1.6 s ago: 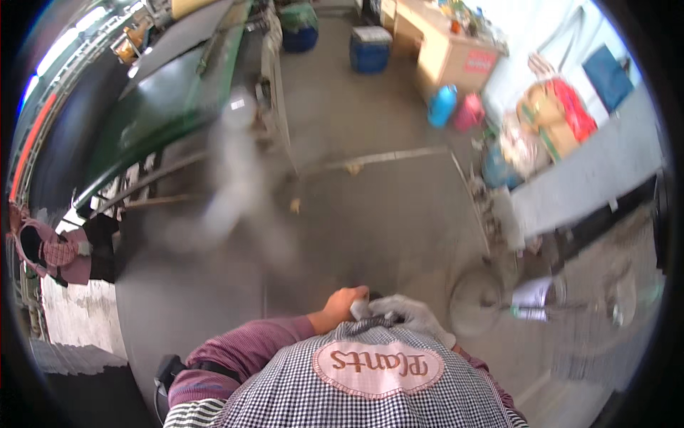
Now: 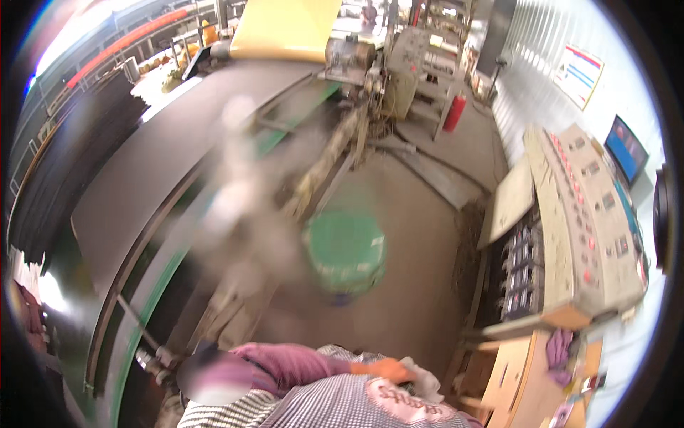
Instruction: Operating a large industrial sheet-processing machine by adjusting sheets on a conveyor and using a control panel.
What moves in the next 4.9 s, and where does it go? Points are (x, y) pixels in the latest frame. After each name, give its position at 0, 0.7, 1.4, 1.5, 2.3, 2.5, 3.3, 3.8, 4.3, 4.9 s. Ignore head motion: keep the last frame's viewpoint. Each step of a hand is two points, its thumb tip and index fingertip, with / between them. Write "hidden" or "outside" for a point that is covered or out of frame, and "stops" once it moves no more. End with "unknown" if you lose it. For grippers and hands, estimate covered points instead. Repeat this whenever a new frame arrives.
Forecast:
large dark gray sheet: (176, 144) (176, 144) (228, 131) (240, 130) (224, 118) (219, 118) (218, 118) (217, 117) (218, 115) (211, 125)
left hand: (400, 385)/(411, 379) (375, 101)/(368, 101) (286, 101)/(284, 102) (289, 98)/(285, 100) (285, 102)/(280, 104) (281, 104)/(281, 101) (281, 104)/(282, 102) (279, 105)/(280, 103) (285, 101)/(282, 99) (289, 105)/(289, 102)
right hand: (404, 368)/(399, 369) (491, 192)/(490, 196) (417, 133)/(421, 135) (420, 130)/(423, 132) (409, 80)/(413, 82) (408, 64)/(410, 64) (406, 65)/(408, 66) (420, 64)/(419, 62) (409, 63)/(408, 61) (412, 68)/(410, 64)

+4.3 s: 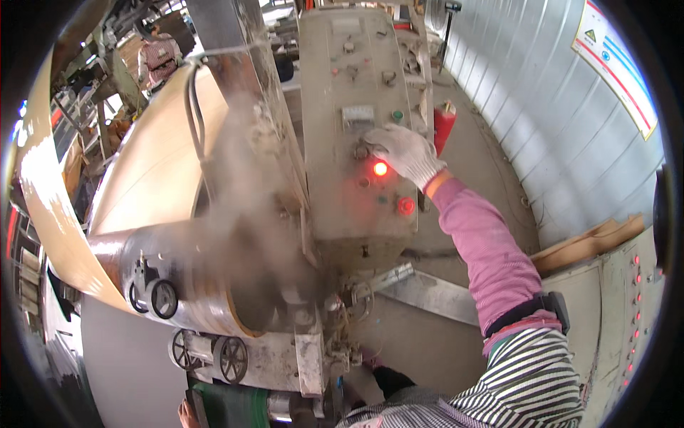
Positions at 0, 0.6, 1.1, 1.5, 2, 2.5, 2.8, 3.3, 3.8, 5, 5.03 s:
large dark gray sheet: (130, 369) (132, 404) (141, 416) (142, 408) (141, 414) (142, 417) stops
black rotary control knob: (361, 151) (374, 150) (382, 149) (392, 143) (388, 147) stops
left hand: (192, 410)/(183, 399) (201, 405)/(195, 396) (209, 406)/(205, 398) (211, 396)/(205, 388) (208, 403)/(202, 396) (207, 404)/(202, 397) (207, 403)/(201, 397) (206, 404)/(201, 397) (205, 404)/(200, 396) (199, 398)/(194, 390) (200, 398)/(195, 390)
right hand: (379, 150)/(371, 138) (391, 155)/(376, 139) (391, 149)/(377, 132) (401, 140)/(387, 126) (392, 146)/(380, 129) stops

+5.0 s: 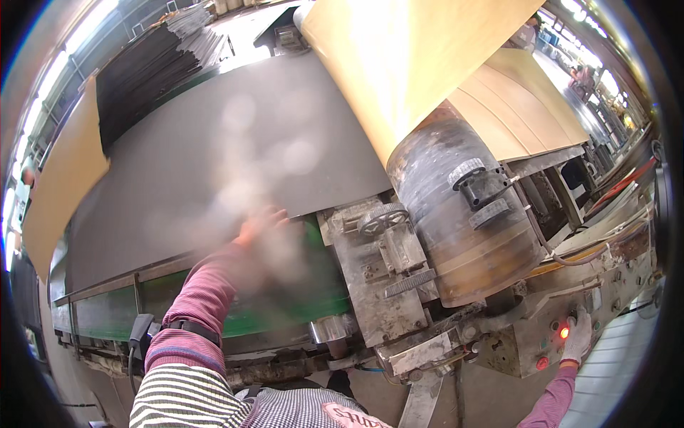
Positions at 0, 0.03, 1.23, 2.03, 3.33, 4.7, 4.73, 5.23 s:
large dark gray sheet: (216, 160) (216, 160) (215, 162) (217, 159) (221, 160) (201, 167) (203, 169) (193, 162)
left hand: (283, 226)/(287, 215) (282, 226)/(286, 216) (272, 229)/(273, 220) (275, 226)/(274, 211) (275, 226)/(274, 212) (263, 230)/(267, 220) (260, 232)/(264, 223) (244, 245)/(245, 230)
right hand: (572, 323)/(582, 308) (572, 322)/(581, 307) (570, 323)/(581, 306) (572, 322)/(581, 307) (571, 323)/(579, 308) (570, 347)/(577, 339) (564, 361)/(570, 353) outside

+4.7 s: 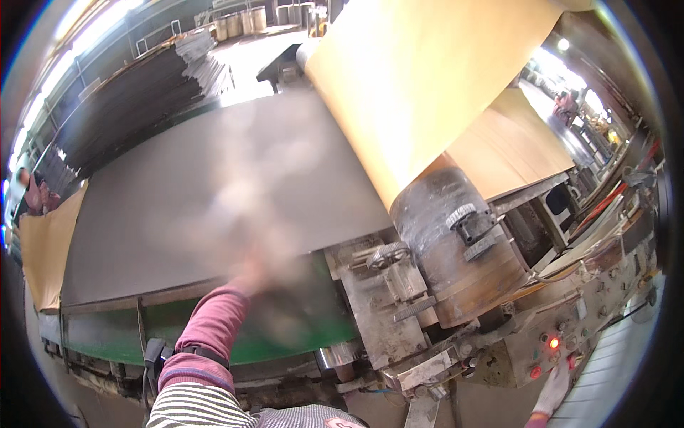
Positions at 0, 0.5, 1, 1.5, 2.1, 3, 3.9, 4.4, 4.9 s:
large dark gray sheet: (216, 199) (188, 190) (213, 180) (253, 180) (188, 227) hidden hidden hidden hidden
left hand: (270, 264)/(273, 254) (254, 275)/(254, 261) (255, 271)/(256, 256) (213, 267)/(209, 259) (229, 290)/(226, 279) outside unknown
right hand: (559, 368)/(564, 361) outside outside outside outside outside unknown

